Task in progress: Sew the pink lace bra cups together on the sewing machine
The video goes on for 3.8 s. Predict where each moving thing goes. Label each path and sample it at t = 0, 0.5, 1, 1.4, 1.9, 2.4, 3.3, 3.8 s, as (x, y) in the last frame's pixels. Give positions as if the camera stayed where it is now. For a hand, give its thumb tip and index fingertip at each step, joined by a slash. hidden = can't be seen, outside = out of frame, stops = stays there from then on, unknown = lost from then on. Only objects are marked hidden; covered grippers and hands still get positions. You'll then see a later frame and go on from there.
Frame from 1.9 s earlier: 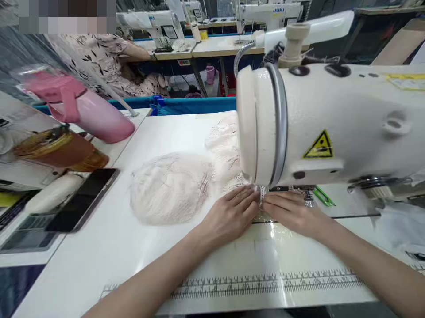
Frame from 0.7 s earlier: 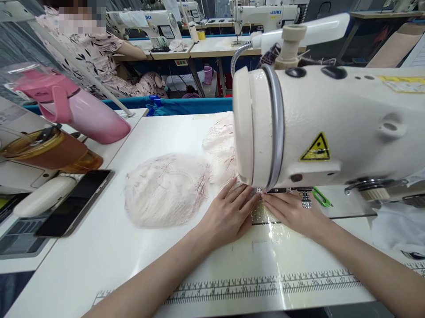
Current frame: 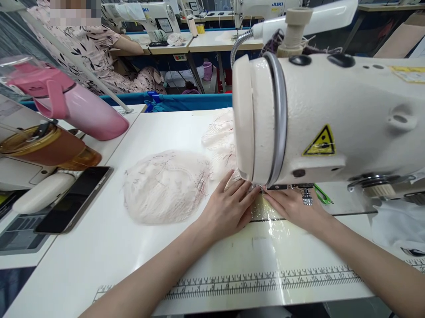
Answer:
pink lace bra cup: (235, 178) (232, 174) (231, 174) (232, 174) (239, 170) (233, 175) stops
pink lace bra cup: (166, 186) (166, 186) (166, 186) (166, 186) (166, 186) (169, 181) (171, 194) (59, 168)
left hand: (251, 205)/(259, 191) (252, 201)/(256, 190) (252, 200)/(255, 192) (252, 201)/(255, 187) (256, 205)/(256, 188) (183, 194)/(184, 198) (148, 194)/(154, 196) outside
right hand: (276, 198)/(264, 191) (267, 202)/(262, 190) (266, 202)/(257, 192) (265, 204)/(259, 186) unknown

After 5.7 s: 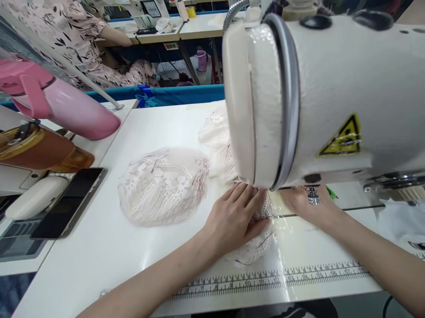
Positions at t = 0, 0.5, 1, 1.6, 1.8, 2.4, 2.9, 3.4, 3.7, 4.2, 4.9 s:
pink lace bra cup: (252, 228) (255, 226) (254, 226) (248, 215) (248, 204) (253, 199) (253, 198) (250, 195) (251, 191) (249, 189) (245, 189)
left hand: (269, 220)/(265, 191) (270, 218)/(266, 190) (270, 218)/(265, 187) (246, 261)/(254, 255) (242, 240)/(246, 236) (269, 223)/(254, 230) (253, 214)/(260, 219) (256, 214)/(259, 219) (257, 219)/(263, 214) (255, 219)/(263, 210) (258, 215)/(261, 210)

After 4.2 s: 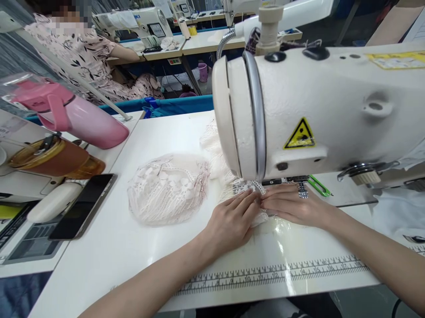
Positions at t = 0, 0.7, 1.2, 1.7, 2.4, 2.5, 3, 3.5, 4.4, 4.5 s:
pink lace bra cup: (246, 188) (243, 188) (239, 185) (239, 184) (239, 183) (239, 182) (232, 179) (227, 177) stops
left hand: (253, 216)/(261, 208) (255, 213)/(258, 208) (244, 206)/(251, 203) (248, 204)/(256, 190) (252, 206)/(259, 190) (252, 206)/(260, 190) (254, 204)/(261, 190) (245, 202)/(254, 191) (246, 203)/(255, 191) (249, 204)/(256, 191)
right hand: (270, 207)/(263, 208) (269, 209)/(260, 209) (264, 205)/(254, 206) (265, 199)/(256, 200) (269, 193)/(262, 194) (271, 191)/(261, 194) (270, 192)/(259, 186) (269, 195)/(257, 193) (265, 200)/(257, 201) (265, 199)/(257, 201)

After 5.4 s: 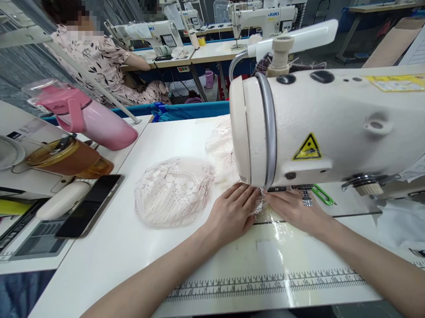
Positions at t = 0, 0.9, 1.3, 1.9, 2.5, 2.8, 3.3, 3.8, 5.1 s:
right hand: (276, 198)/(268, 198) (272, 204)/(261, 203) (272, 204)/(261, 205) (274, 203)/(261, 204) (282, 198)/(264, 198) (282, 196)/(266, 192) (282, 193)/(258, 187) (270, 205)/(263, 192) (273, 199)/(265, 193)

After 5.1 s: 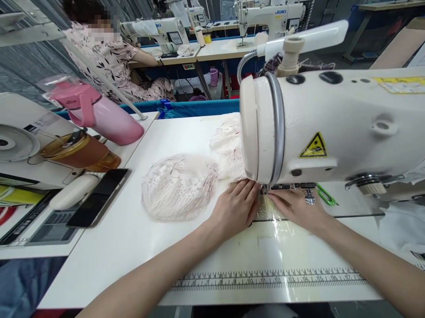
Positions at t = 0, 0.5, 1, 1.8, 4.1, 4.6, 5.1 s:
pink lace bra cup: (234, 169) (242, 160) (244, 169) hidden hidden hidden hidden
pink lace bra cup: (179, 187) (179, 187) (179, 187) (268, 231) (252, 223) (247, 208) (252, 196)
left hand: (259, 200)/(260, 190) (256, 179)/(252, 177) (221, 179)/(218, 160) (275, 240)/(277, 225) (266, 207)/(268, 190) (239, 246)/(248, 245) (247, 206)/(258, 204)
right hand: (275, 197)/(267, 192) (277, 195)/(276, 191) unknown

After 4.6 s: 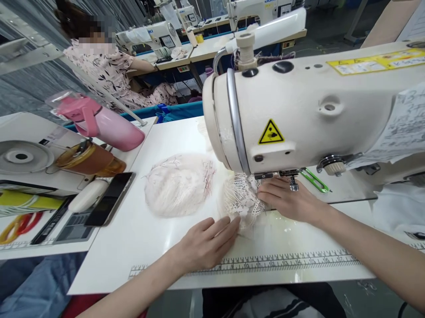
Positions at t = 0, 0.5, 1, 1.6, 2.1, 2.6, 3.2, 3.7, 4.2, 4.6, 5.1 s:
pink lace bra cup: (242, 201) (245, 189) (245, 186) (243, 183) (242, 183) (240, 180) (233, 177) (229, 172) (229, 173) (230, 171) (233, 169)
left hand: (232, 234)/(241, 233) (240, 199)/(250, 195) (241, 194)/(251, 198) (244, 202)/(258, 187) (251, 204)/(259, 187) (254, 200)/(259, 185) (243, 199)/(255, 190) (243, 198)/(254, 188) (249, 200)/(255, 186) (252, 201)/(256, 186) (255, 199)/(258, 185)
right hand: (276, 192)/(262, 198) (268, 196)/(263, 200) (268, 193)/(260, 197) (268, 193)/(257, 199) (273, 190)/(263, 192) (269, 192)/(264, 192) (268, 192)/(257, 193) (265, 194)/(254, 195) (269, 193)/(258, 194) (266, 189)/(262, 188) (273, 185)/(264, 189)

